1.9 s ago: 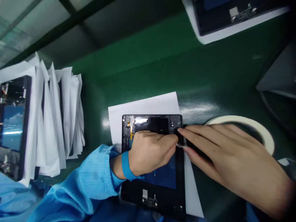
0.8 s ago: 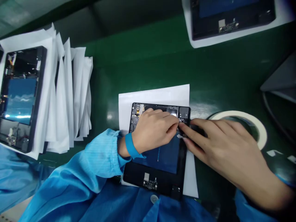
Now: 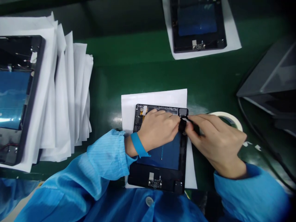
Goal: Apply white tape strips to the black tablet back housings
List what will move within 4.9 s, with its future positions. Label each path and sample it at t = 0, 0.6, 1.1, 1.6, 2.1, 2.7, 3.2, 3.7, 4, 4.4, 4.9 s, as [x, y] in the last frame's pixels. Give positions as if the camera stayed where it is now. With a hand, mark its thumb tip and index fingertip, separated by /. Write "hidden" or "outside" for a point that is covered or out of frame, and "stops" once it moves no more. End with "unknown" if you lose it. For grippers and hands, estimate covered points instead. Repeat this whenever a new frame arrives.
black tablet back housing on white sheet: [198, 20] [198, 20] [198, 20] [198, 20] [198, 20] [198, 20] [139, 23] [143, 29] [154, 40] [194, 74] [187, 83]
left hand: [177, 123]/[172, 126] [177, 123]/[173, 126] [177, 123]/[173, 126] [177, 124]/[174, 126] [177, 124]/[173, 126] [146, 130]/[146, 133] [148, 132]/[145, 133] [177, 121]/[174, 121] [178, 120]/[173, 121] [180, 118]/[172, 121] [178, 121]/[175, 120]
right hand: [190, 123]/[190, 117] [187, 123]/[187, 120] [186, 122]/[187, 120] [185, 124]/[184, 122] [186, 131]/[183, 123] [196, 118]/[194, 104] [154, 54]/[155, 53] [175, 47]/[168, 50] [201, 58]/[188, 56] [272, 94]/[256, 108] [266, 113]/[253, 123]

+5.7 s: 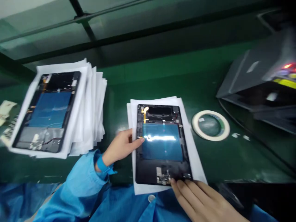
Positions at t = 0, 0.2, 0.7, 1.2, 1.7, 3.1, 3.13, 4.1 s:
white tape strip: [271, 96] [271, 96] [265, 93] [183, 114] [184, 120] [176, 125] [176, 125] [178, 123]
left hand: [144, 139]/[137, 142] [140, 137]/[127, 142] [139, 139]/[127, 145] [164, 134]/[154, 136] [173, 122]/[168, 125] stops
right hand: [181, 201]/[165, 190] [195, 179]/[177, 174] [263, 98]/[267, 97] [189, 118]/[188, 119] [186, 124]/[182, 120] [180, 129]/[177, 120] [180, 129]/[177, 121] [184, 127]/[180, 121]

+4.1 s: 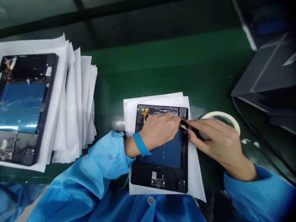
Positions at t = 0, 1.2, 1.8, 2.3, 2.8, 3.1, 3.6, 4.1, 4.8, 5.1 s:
white tape strip: [184, 127] [183, 118] [182, 121] [182, 120] [181, 119] [181, 119] [181, 119] [181, 119] hidden hidden
white tape strip: hidden hidden hidden hidden outside outside outside [232, 142] [141, 110] [142, 110]
left hand: [177, 123]/[173, 125] [178, 124]/[173, 125] [177, 124]/[174, 125] [177, 122]/[172, 124] [178, 119]/[172, 122] [179, 118]/[170, 121] [181, 113]/[169, 119] [145, 124]/[144, 113] [147, 124]/[145, 117] [146, 124]/[145, 118]
right hand: [189, 130]/[186, 124] [187, 122]/[185, 119] [185, 123]/[184, 121] [181, 131]/[181, 119] [223, 151]/[237, 142] [267, 157]/[293, 150] outside [232, 146]/[230, 140] [150, 113]/[150, 109] [151, 112]/[150, 109]

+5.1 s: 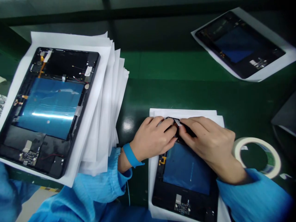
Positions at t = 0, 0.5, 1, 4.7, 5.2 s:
white tape strip: hidden hidden hidden [291, 186] [183, 122]
left hand: [176, 137]/[173, 129] [176, 136]/[172, 130] [174, 136]/[175, 123] [172, 135]/[174, 126] [172, 136]/[174, 127]
right hand: [182, 124]/[182, 121] [179, 124]/[180, 123] [183, 131]/[176, 126] [253, 171]/[257, 167] [186, 123]/[186, 122]

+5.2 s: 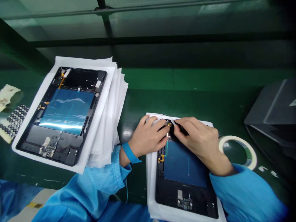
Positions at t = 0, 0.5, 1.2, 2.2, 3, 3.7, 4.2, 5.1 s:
white tape strip: [173, 123] [171, 123] [167, 123] [170, 122] stops
white tape strip: outside outside outside outside outside [214, 135] [233, 142] [216, 147]
left hand: [167, 136]/[168, 128] [167, 136]/[168, 129] [166, 136]/[167, 130] [165, 130]/[168, 123] [164, 130]/[168, 123] [191, 146]/[186, 139] unknown
right hand: [177, 124]/[176, 123] [175, 124]/[175, 125] [172, 126]/[171, 125] [288, 142]/outside outside [210, 137]/[206, 133] [223, 145]/[218, 137] [210, 147]/[205, 137]

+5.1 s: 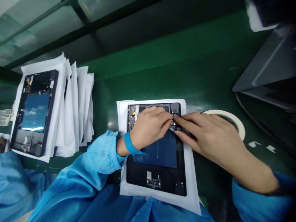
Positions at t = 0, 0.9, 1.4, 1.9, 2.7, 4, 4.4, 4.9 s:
white tape strip: [173, 129] [171, 129] [172, 129] [172, 128] [177, 116] [175, 118] stops
left hand: [171, 120]/[169, 122] [171, 119]/[169, 121] [172, 119]/[169, 122] [171, 120]/[170, 123] [172, 119]/[168, 123] [172, 119]/[169, 123] [172, 118]/[168, 121] [116, 135]/[116, 127]
right hand: [177, 130]/[175, 119] [176, 130]/[175, 121] [176, 130]/[175, 121] [175, 130]/[175, 122] [181, 119]/[181, 116] [179, 121]/[177, 119] [174, 128]/[175, 117] [175, 135]/[175, 122]

